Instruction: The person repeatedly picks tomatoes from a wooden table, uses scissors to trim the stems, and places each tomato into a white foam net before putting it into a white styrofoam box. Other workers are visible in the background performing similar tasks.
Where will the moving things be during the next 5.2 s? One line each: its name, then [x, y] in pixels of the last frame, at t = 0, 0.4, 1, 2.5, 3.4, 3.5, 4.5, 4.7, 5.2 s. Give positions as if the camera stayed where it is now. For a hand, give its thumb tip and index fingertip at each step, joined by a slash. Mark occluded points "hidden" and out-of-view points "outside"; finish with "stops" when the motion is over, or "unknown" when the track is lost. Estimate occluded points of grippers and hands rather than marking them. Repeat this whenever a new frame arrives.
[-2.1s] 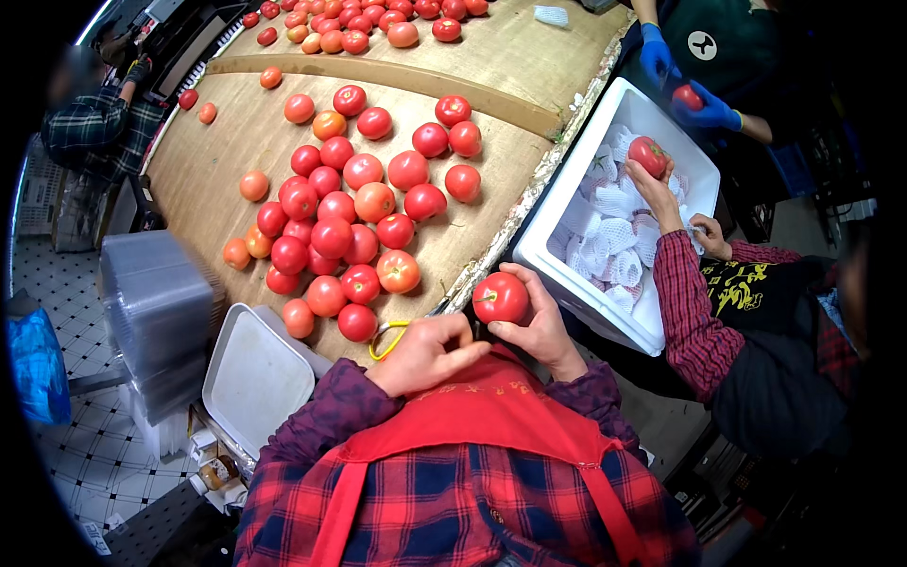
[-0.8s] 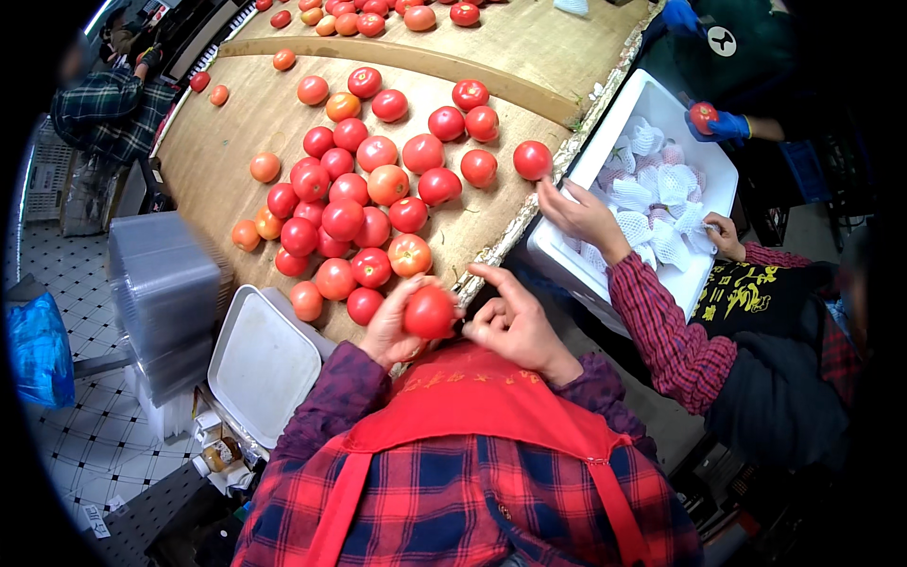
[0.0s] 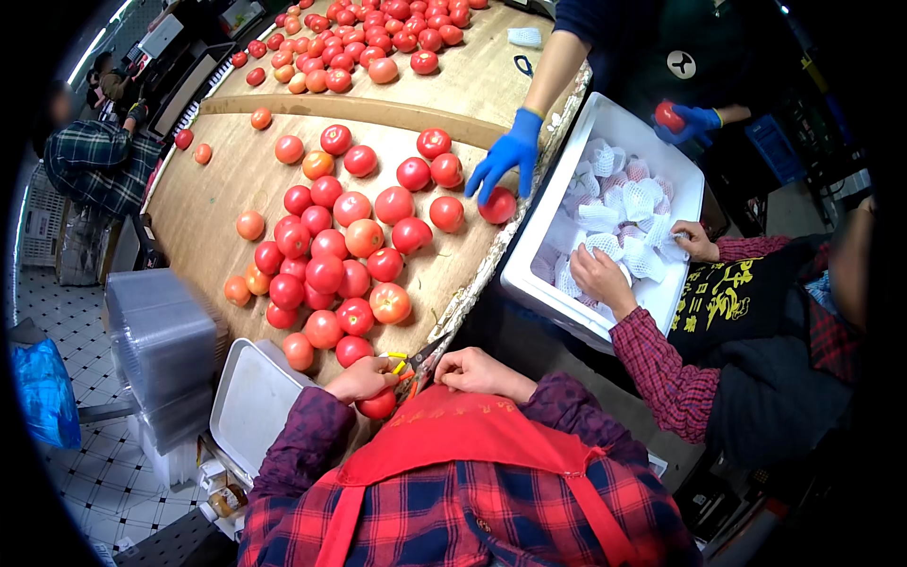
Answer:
red tomato: [376, 401] [415, 393] [401, 336] [400, 341] [392, 366] [391, 364] [387, 379] [389, 387] [389, 389]
scissors with yellow and orange handles: [412, 363] [443, 351] [506, 328] [476, 356] [584, 308] [560, 311] [480, 370] [470, 380] [469, 379]
left hand: [400, 379]/[400, 376] [431, 358]/[442, 366] [412, 349]/[407, 310] [434, 368]/[409, 315] [414, 398]/[414, 339] [410, 398]/[412, 338] [376, 344]/[411, 355] [382, 357]/[422, 366] [383, 357]/[423, 372]
right hand: [440, 377]/[431, 372] [436, 368]/[427, 331] [492, 351]/[497, 318] [494, 366]/[488, 346] [563, 301]/[571, 287] [547, 313]/[554, 297] [496, 391]/[490, 360] [492, 400]/[485, 369] [490, 398]/[482, 370]

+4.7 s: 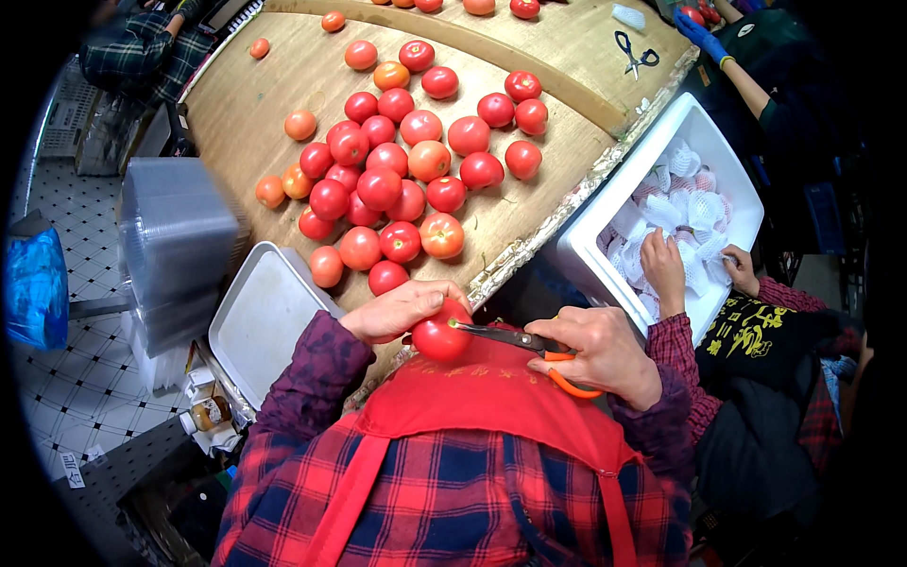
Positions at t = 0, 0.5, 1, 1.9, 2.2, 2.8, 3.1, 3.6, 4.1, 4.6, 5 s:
red tomato: [442, 330] [442, 332] [444, 335] [431, 290] [390, 227] [399, 138] stops
scissors with yellow and orange handles: [530, 342] [527, 340] [526, 340] [539, 266] [495, 245] [482, 234] stops
red tomato: hidden hidden hidden hidden hidden hidden hidden hidden [637, 243] [341, 324] [269, 346]
white foam net: hidden hidden hidden hidden hidden hidden hidden hidden [643, 235] [345, 317] [266, 340]
left hand: [438, 294]/[468, 312] [439, 295]/[467, 319] [445, 289]/[471, 324] [434, 279]/[448, 267] [397, 222]/[400, 200] [407, 155]/[406, 117] [407, 152]/[400, 111] [472, 232]/[476, 205] [515, 272]/[517, 225] [365, 345]/[331, 297] [269, 348]/[221, 317]
right hand: [536, 366]/[538, 332] [534, 363]/[534, 332] [536, 366]/[537, 330] [534, 276]/[544, 268] [491, 253]/[504, 250] [624, 235]/[615, 238] [593, 252]/[598, 256] [566, 244]/[577, 231] [663, 227]/[628, 226] [513, 262]/[503, 257] [511, 266]/[501, 257]

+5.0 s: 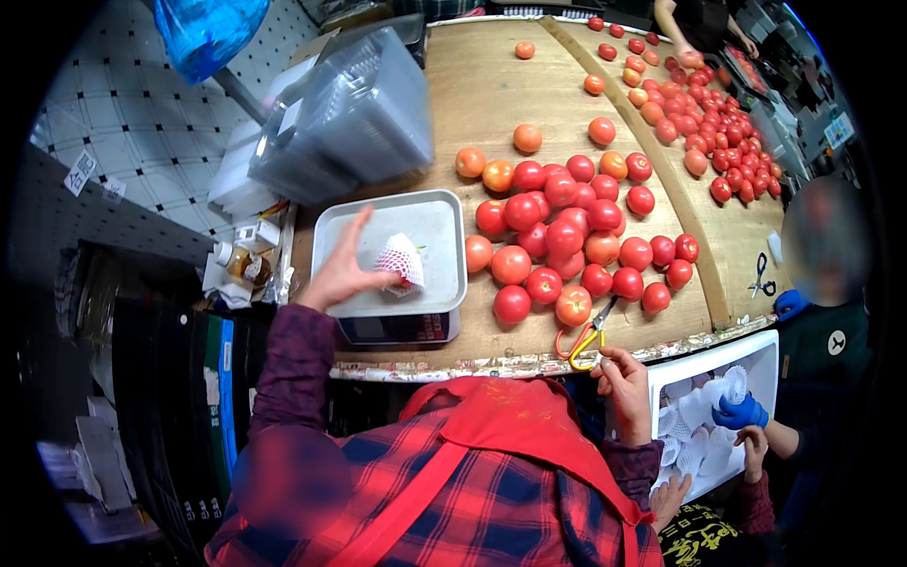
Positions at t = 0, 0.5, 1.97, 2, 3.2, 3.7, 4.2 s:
red tomato: [398, 268] [395, 273] hidden hidden [630, 393] [588, 353] [582, 346]
white foam net: [401, 262] [396, 264] hidden hidden [609, 389] [613, 400] hidden
left hand: [389, 269]/[367, 210] [332, 242]/[317, 197] [415, 270]/[414, 235] [423, 271]/[422, 238] [609, 356]/[615, 349] [609, 385]/[627, 350] [609, 328]/[617, 335]
right hand: [604, 362]/[599, 352] [613, 370]/[611, 360] [577, 356]/[569, 348] [576, 353]/[568, 343] [660, 389]/[641, 372] [633, 386]/[615, 381] [682, 395]/[696, 392]

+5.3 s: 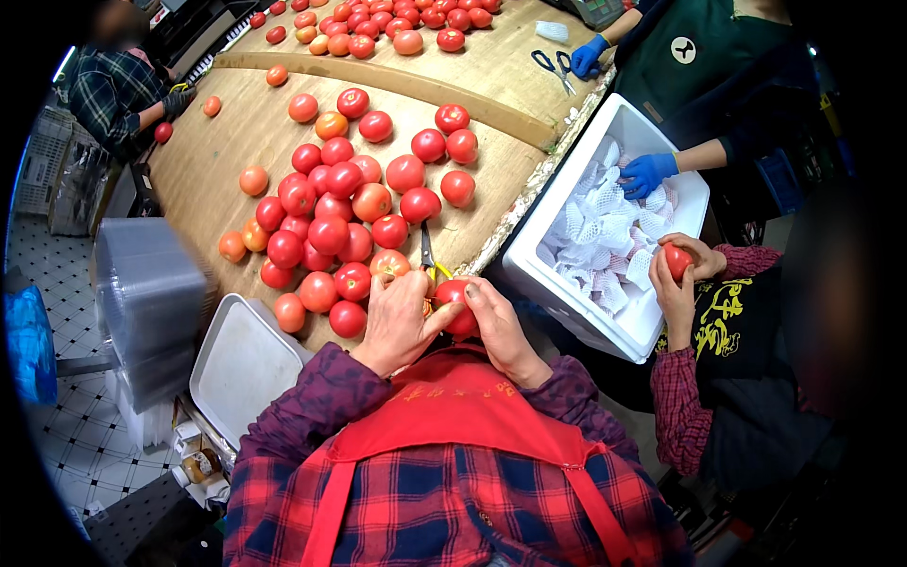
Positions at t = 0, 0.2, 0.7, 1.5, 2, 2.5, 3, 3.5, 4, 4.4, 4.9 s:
scissors with yellow and orange handles: [428, 262] [428, 262] [428, 262] [428, 262] [428, 262] [428, 262] [428, 262] [429, 265] [498, 323] [482, 340] [474, 340]
red tomato: [458, 308] [454, 310] [455, 314] [469, 297] [466, 292] [477, 292] [418, 308] [371, 303] [389, 311] [395, 321] [394, 323]
left hand: [456, 306]/[428, 297] [443, 304]/[426, 315] [444, 316]/[432, 323] [451, 312]/[444, 315] [448, 305]/[451, 300] [475, 350]/[466, 350] [437, 326]/[416, 282] [360, 304]/[378, 271] [416, 335]/[388, 279] [421, 350]/[395, 288] [422, 353]/[396, 291]
right hand: [469, 286]/[451, 282] [460, 291]/[450, 286] [468, 287]/[447, 288] [469, 295]/[470, 270] [455, 298]/[471, 268] [490, 278]/[475, 269] [453, 283]/[440, 298] [432, 296]/[442, 263] [493, 348]/[487, 306] [483, 367]/[482, 330] [478, 366]/[475, 329]

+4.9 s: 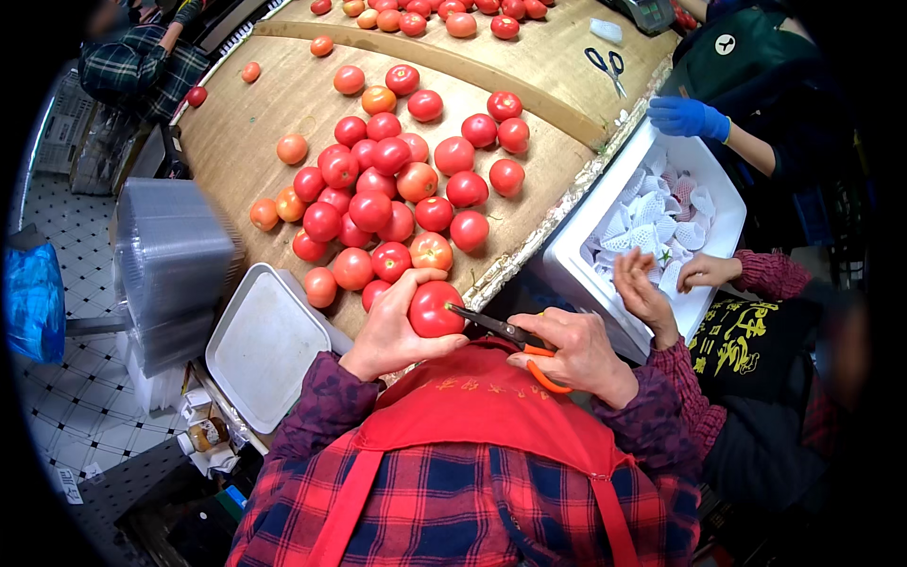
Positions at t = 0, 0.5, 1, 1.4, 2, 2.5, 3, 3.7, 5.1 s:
scissors with yellow and orange handles: [517, 335] [521, 339] [635, 301] [523, 346] [509, 346] [509, 347] [532, 327] [412, 311] [453, 292]
red tomato: [437, 309] [441, 314] [423, 337] [421, 328] [427, 330] [430, 333] [408, 331] [361, 291] [346, 241]
left hand: [462, 343]/[442, 276] [465, 345]/[446, 285] [447, 357]/[430, 308] [444, 359]/[429, 300] [451, 360]/[431, 300] [455, 359]/[433, 303] [399, 319]/[408, 300] [341, 279]/[375, 268] [321, 270]/[312, 256]
right hand: [516, 361]/[517, 323] [517, 362]/[521, 333] [590, 311]/[599, 288] [522, 371]/[525, 340] [512, 373]/[516, 344] [511, 372]/[514, 343] [526, 348]/[532, 324] [454, 302]/[447, 296] [645, 208]/[646, 203]

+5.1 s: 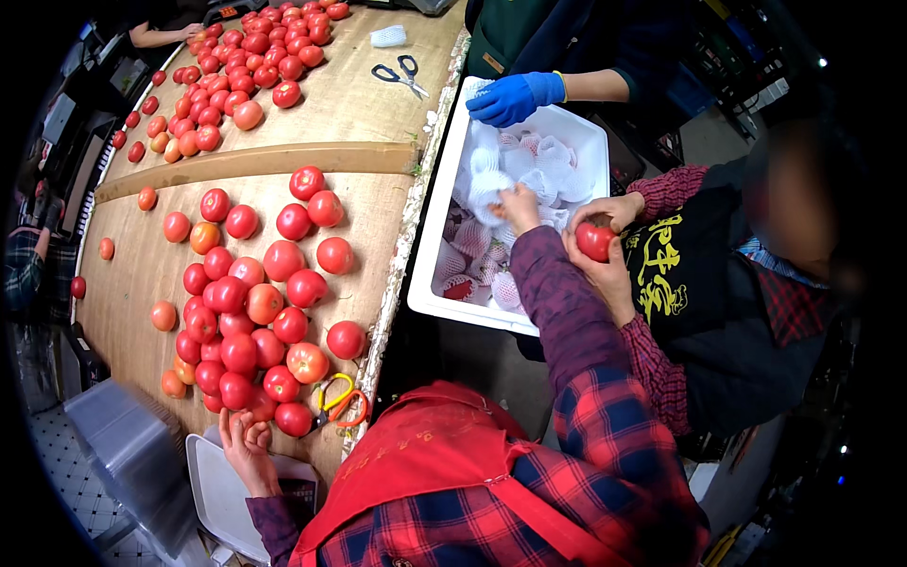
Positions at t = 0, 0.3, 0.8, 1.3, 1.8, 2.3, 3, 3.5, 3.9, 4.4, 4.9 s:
scissors with yellow and orange handles: [326, 412] [326, 412] [326, 412] [326, 412] [326, 412] [326, 412] [326, 412] [321, 412] [346, 416] [315, 450] [307, 445]
red tomato: hidden hidden hidden hidden [451, 300] [381, 365] [290, 382] [256, 413] [242, 439] [274, 442] [279, 438]
left hand: [235, 420]/[224, 407] [236, 427]/[239, 426] [263, 422]/[269, 426] [269, 419]/[275, 422] [418, 354]/[416, 320] [413, 391]/[368, 335] [251, 378]/[302, 358] [224, 419]/[259, 388] [246, 457]/[228, 403] [317, 457]/[250, 411] [323, 453]/[255, 411]
right hand: [498, 192]/[498, 185] [502, 200]/[526, 182] [447, 257]/[447, 240] [448, 273]/[452, 241] [478, 262]/[446, 282] [466, 264]/[447, 279] [380, 355]/[372, 344] [346, 409]/[336, 395] [379, 405]/[351, 390] [379, 427]/[350, 402] [372, 419]/[347, 396]

